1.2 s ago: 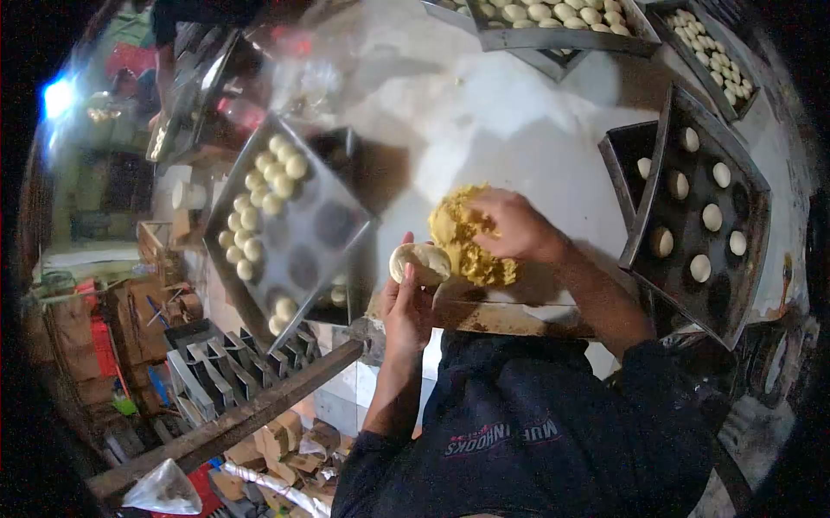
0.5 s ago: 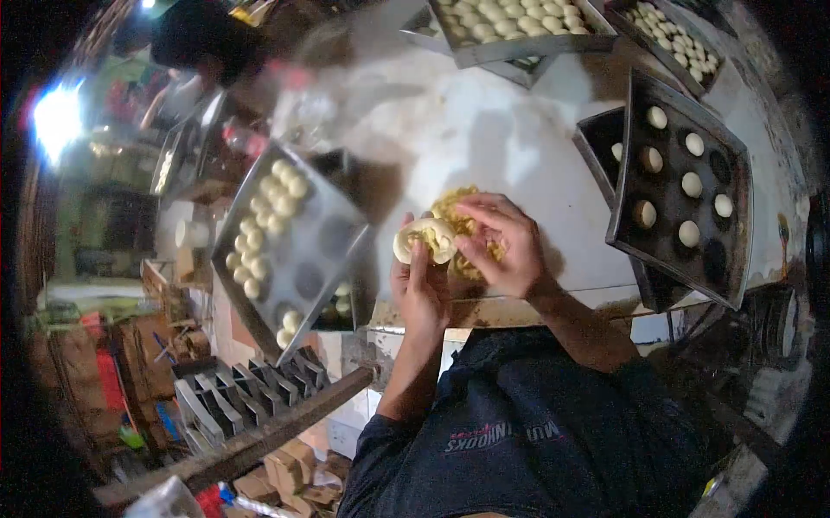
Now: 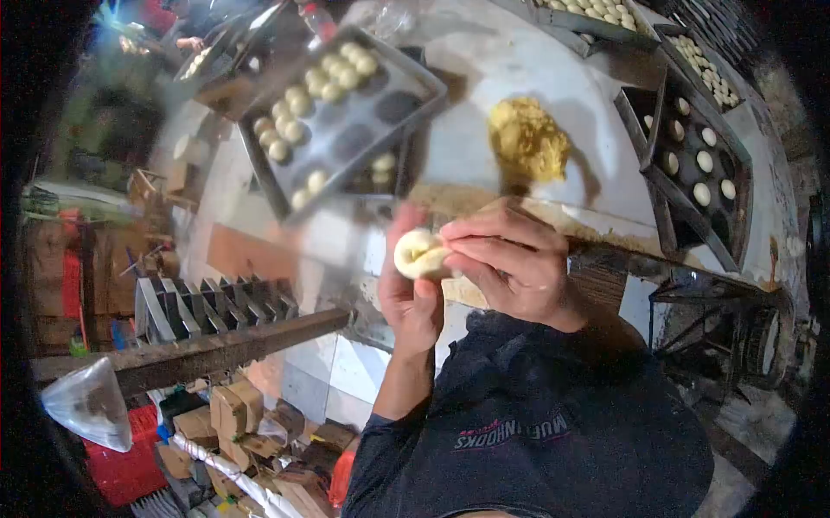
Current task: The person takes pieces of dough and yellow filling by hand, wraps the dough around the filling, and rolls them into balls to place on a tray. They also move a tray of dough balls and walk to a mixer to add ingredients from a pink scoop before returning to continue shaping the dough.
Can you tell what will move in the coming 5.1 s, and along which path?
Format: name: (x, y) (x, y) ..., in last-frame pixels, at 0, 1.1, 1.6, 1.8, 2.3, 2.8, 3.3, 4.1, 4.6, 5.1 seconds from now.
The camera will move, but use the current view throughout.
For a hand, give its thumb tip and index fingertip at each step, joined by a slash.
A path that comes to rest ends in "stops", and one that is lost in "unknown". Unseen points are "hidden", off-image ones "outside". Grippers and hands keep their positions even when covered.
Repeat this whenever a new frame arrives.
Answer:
pale dough ball: (420, 254) (737, 207) (723, 238) (731, 219) (724, 220) stops
pale dough ball: (332, 92) (332, 92) (332, 92) (332, 92) (332, 92) (335, 75) (635, 142) (472, 266) (489, 144) (522, 85)
left hand: (433, 278)/(404, 206) (757, 234)/(735, 180) (719, 252)/(720, 237) (719, 236)/(719, 220) (423, 89)/(421, 83) (357, 63)/(338, 69) (647, 163)/(620, 120) (472, 260)/(486, 247) (487, 143)/(486, 128) (531, 79)/(527, 79)
right hand: (457, 247)/(459, 226) (737, 225)/(747, 210) (738, 234)/(738, 222) (728, 220)/(732, 213) (724, 194)/(731, 183) (622, 105)/(621, 95) (643, 159)/(640, 128) (487, 219)/(476, 219) (526, 126)/(527, 116) (559, 84)/(554, 63)

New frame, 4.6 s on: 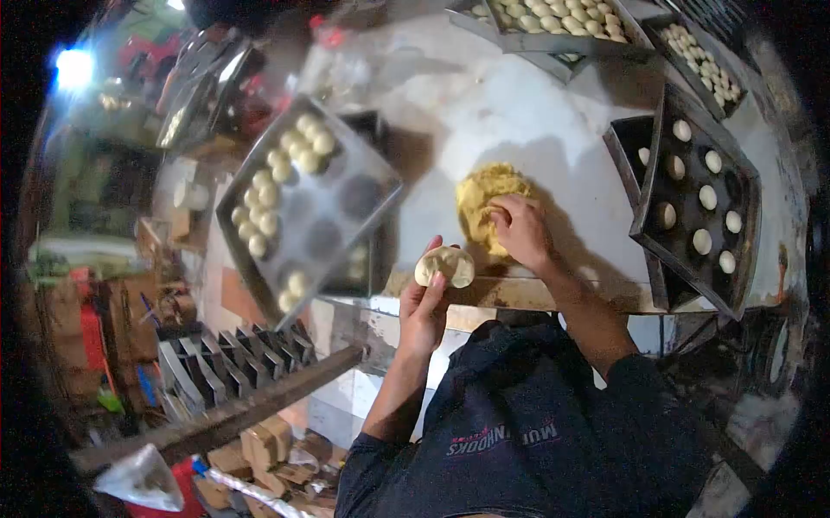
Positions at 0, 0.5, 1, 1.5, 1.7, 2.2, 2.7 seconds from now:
pale dough ball: (445, 267) (500, 157) (424, 322) (347, 512) outside (741, 381) hidden
left hand: (441, 273)/(443, 242) (492, 170)/(491, 159) (442, 325)/(389, 267) (403, 460)/(369, 454) (414, 481)/(376, 448) (686, 398)/(643, 304) (718, 247)/(715, 240)
right hand: (496, 209)/(497, 194) (525, 176)/(517, 149) (445, 304)/(450, 289) (387, 485)/(378, 467) (406, 489)/(398, 480) (664, 385)/(692, 373) (741, 253)/(751, 227)

